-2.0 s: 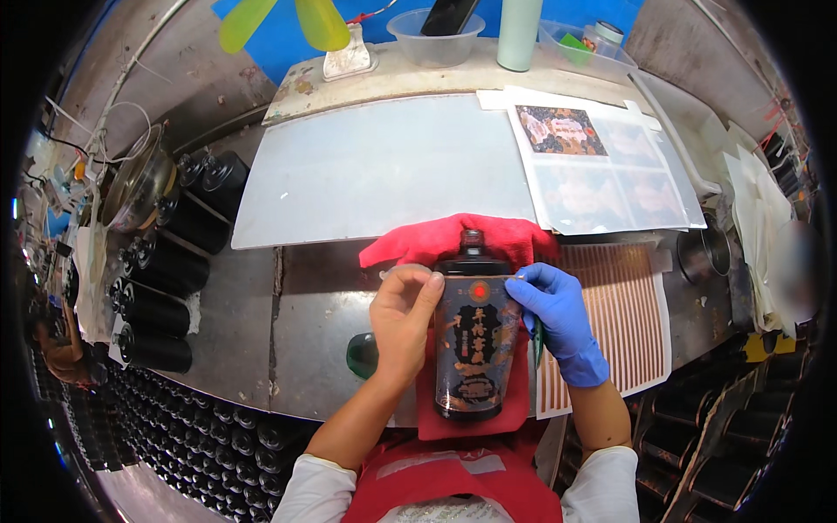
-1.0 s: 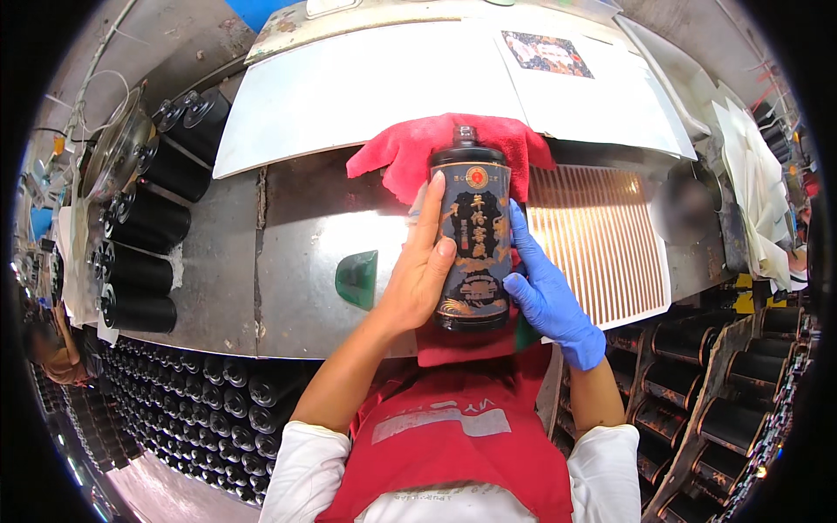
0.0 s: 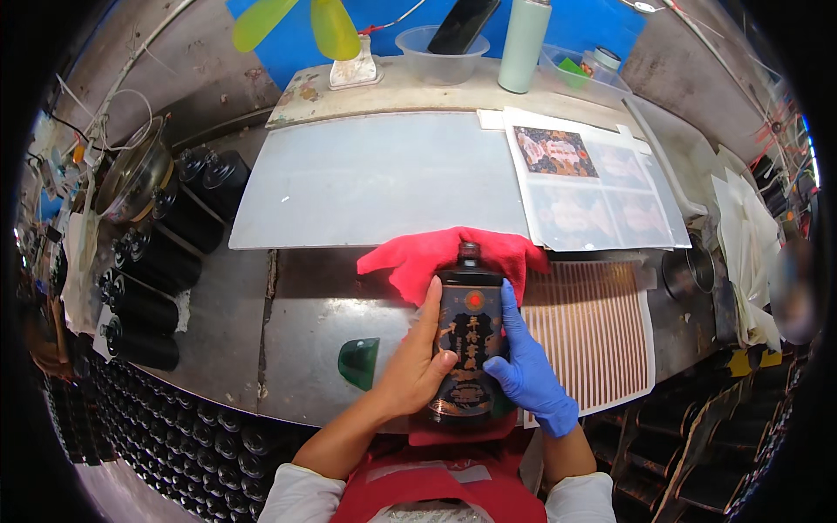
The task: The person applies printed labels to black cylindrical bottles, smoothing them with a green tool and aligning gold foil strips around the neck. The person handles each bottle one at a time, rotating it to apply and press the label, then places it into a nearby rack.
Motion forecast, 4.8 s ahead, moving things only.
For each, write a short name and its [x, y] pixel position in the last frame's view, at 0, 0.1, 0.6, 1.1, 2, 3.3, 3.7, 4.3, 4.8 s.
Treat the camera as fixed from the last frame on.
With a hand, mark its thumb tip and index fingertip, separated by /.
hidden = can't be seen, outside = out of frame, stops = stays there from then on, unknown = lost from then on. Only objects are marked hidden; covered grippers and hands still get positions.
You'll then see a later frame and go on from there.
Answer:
black cylindrical bottle: [467, 337] [467, 340] [466, 337] [464, 340] [464, 340] [464, 340] [464, 340] [467, 340] [449, 333]
printed black and gold label: [468, 348] [469, 349] [468, 345] [466, 347] [466, 347] [466, 347] [466, 347] [468, 346] [445, 341]
green felt-like squeegee: [515, 396] [515, 392] [573, 370] [462, 336] [514, 317] [513, 373] [507, 352] [503, 380] [475, 449]
glossy green plastic squeegee: [358, 362] [358, 362] [358, 362] [358, 362] [433, 311] [422, 371] [405, 351] [357, 368] [357, 368]
left hand: [461, 353]/[429, 281] [461, 357]/[429, 284] [459, 368]/[422, 296] [380, 371]/[342, 333] [434, 291]/[427, 279] [424, 358]/[418, 342] [410, 345]/[400, 333] [457, 421]/[452, 378] [410, 394]/[415, 377]
right hand: [480, 358]/[509, 285] [493, 342]/[502, 301] [569, 373]/[583, 338] [492, 348]/[469, 347] [519, 305]/[524, 280] [516, 361]/[527, 337] [509, 341]/[520, 319] [503, 392]/[513, 383] [484, 448]/[487, 439]

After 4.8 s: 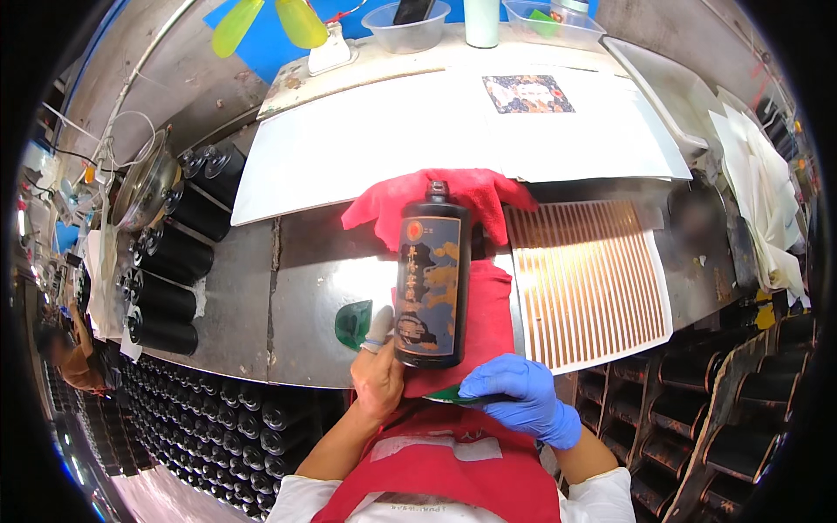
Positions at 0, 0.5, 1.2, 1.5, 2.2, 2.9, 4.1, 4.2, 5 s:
black cylindrical bottle: [433, 278] [441, 278] [442, 275] [444, 277] [452, 271] [450, 275] [435, 273] stops
printed black and gold label: [429, 286] [442, 286] [455, 281] [457, 282] [466, 277] [469, 280] [437, 275] stops
green felt-like squeegee: [460, 395] [438, 357] [484, 209] [439, 369] [409, 367] [447, 146] hidden hidden [325, 447]
left hand: [402, 346]/[404, 327] [414, 350]/[413, 332] [433, 363]/[412, 341] [439, 367]/[407, 338] [446, 366]/[416, 337] [439, 363]/[422, 338] [341, 410]/[337, 367] [336, 413]/[331, 370] [233, 443]/[232, 375]
right hand: [473, 395]/[470, 383] [466, 369]/[446, 372] [476, 230]/[480, 207] [461, 384]/[442, 374] [443, 384]/[408, 377] [445, 155]/[439, 135] [356, 337]/[353, 327] [352, 357]/[351, 347] [293, 424]/[279, 411]

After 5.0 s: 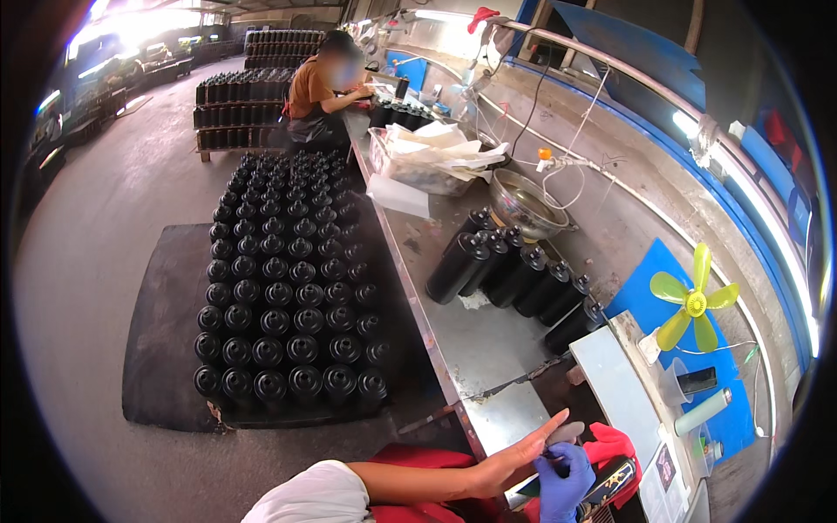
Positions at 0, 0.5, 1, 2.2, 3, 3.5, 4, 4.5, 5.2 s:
printed black and gold label: [612, 486] [612, 486] [612, 486] [612, 486] [591, 495] [586, 502] [570, 513] stops
green felt-like squeegee: [534, 486] [526, 496] outside outside outside outside [677, 513] [637, 521] [630, 520]
gold foil strip: hidden hidden hidden hidden outside [636, 502] [644, 488] [624, 482] [619, 481]
left hand: [540, 431]/[564, 412] [532, 434]/[545, 422] [481, 306]/[499, 270] [594, 367]/[586, 353] [552, 521]/[585, 463] [550, 521]/[596, 479] [652, 463]/[632, 488] [614, 463]/[614, 461] [613, 461]/[613, 458]
right hand: [544, 462]/[558, 451] [524, 466]/[531, 457] outside outside outside [651, 508]/[640, 507] [668, 494]/[651, 500] [634, 498]/[628, 502] [627, 498]/[623, 501]

